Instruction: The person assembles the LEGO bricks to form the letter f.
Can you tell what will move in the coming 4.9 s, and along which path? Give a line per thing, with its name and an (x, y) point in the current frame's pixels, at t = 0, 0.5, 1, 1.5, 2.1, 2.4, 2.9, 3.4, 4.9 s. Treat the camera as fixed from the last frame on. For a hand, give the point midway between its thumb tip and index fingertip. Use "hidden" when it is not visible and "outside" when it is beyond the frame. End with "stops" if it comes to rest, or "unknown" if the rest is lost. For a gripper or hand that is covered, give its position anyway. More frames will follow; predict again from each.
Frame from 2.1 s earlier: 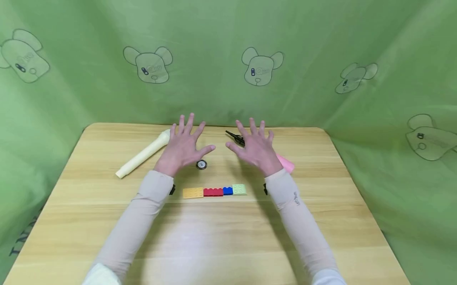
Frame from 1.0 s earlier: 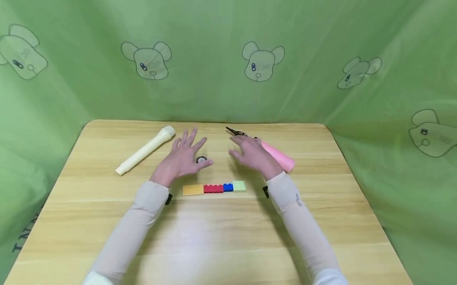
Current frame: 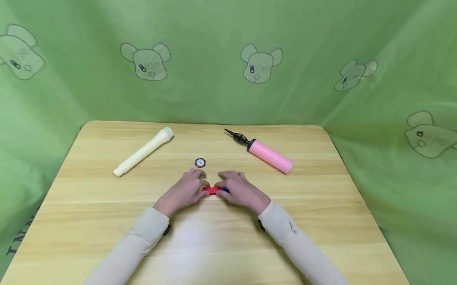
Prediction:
red LEGO brick: (207, 191) (207, 190) (205, 184) (204, 173) (210, 171) stops
red LEGO brick: (216, 191) (216, 190) (217, 192) (218, 188) (220, 165) (215, 164) stops
left hand: (221, 190) (219, 190) (218, 184) (218, 175) (222, 172) stops
right hand: (227, 189) (228, 188) (229, 192) (231, 188) (230, 168) (226, 166) (224, 167) stops

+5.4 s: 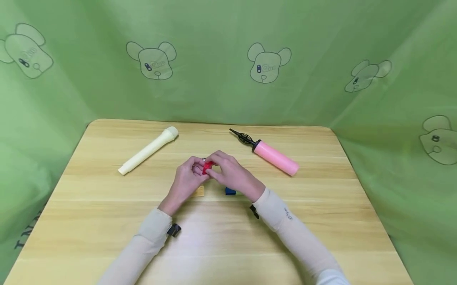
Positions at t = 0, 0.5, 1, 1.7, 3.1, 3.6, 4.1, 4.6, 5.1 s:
red LEGO brick: (205, 172) (207, 173) (188, 173) (187, 173) (207, 189) hidden hidden hidden hidden
red LEGO brick: (208, 166) (207, 168) (188, 168) (187, 168) (207, 185) hidden hidden hidden hidden
orange LEGO plate: (199, 192) (199, 192) (199, 192) (193, 190) (209, 179) stops
left hand: (220, 170) (219, 171) (201, 170) (201, 171) (220, 185) (221, 185) (221, 185) (221, 185) (222, 181)
right hand: (217, 168) (217, 169) (206, 188) (206, 190) (223, 181) (221, 184) stops

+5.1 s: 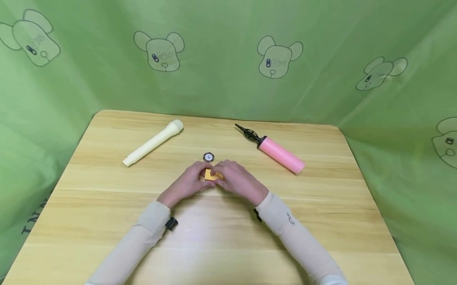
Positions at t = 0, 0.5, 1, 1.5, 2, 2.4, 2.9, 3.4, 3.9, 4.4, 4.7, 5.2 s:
blue LEGO brick: (235, 186) (235, 186) (235, 186) (233, 187) (232, 185) (232, 169) (223, 165) (215, 168) (214, 173) stops
right hand: (224, 179) (233, 172) (243, 179) (244, 186) (241, 185) (239, 169) (231, 164) (224, 169) (222, 174) stops

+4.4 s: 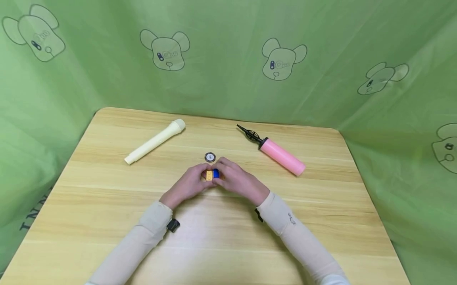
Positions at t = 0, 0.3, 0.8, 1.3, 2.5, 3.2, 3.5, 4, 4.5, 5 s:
light green LEGO plate: (248, 189) (248, 189) (248, 189) (248, 189) (248, 189) (248, 189) (248, 189) (249, 186) (246, 177) (234, 170)
right hand: (223, 175) (222, 175) (222, 174) (222, 174) (223, 176) (262, 173) (260, 185) (257, 188) (255, 179) (242, 170)

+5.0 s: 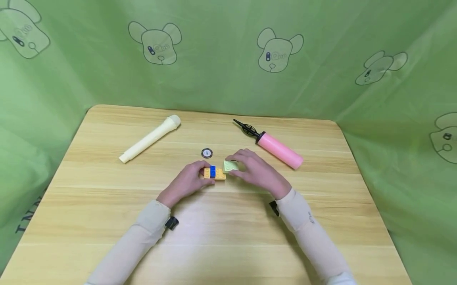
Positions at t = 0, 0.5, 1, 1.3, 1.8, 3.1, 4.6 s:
red LEGO brick: hidden hidden hidden hidden hidden (212, 179) (222, 188)
red LEGO brick: hidden hidden hidden hidden hidden (212, 175) (222, 182)
orange LEGO plate: (216, 174) (213, 175) (210, 175) (209, 175) (209, 175) (218, 171) (224, 178)
blue LEGO brick: (213, 172) (212, 171) (212, 176) (213, 175) (213, 176) (215, 167) (222, 172)
light green LEGO plate: (231, 166) (220, 167) (218, 168) (217, 169) (218, 169) (220, 159) (224, 166)
left hand: (225, 175) (225, 175) (225, 175) (225, 176) (225, 176) (223, 168) (231, 183)
right hand: (239, 166) (229, 167) (226, 169) (226, 169) (226, 169) (229, 158) (234, 164)

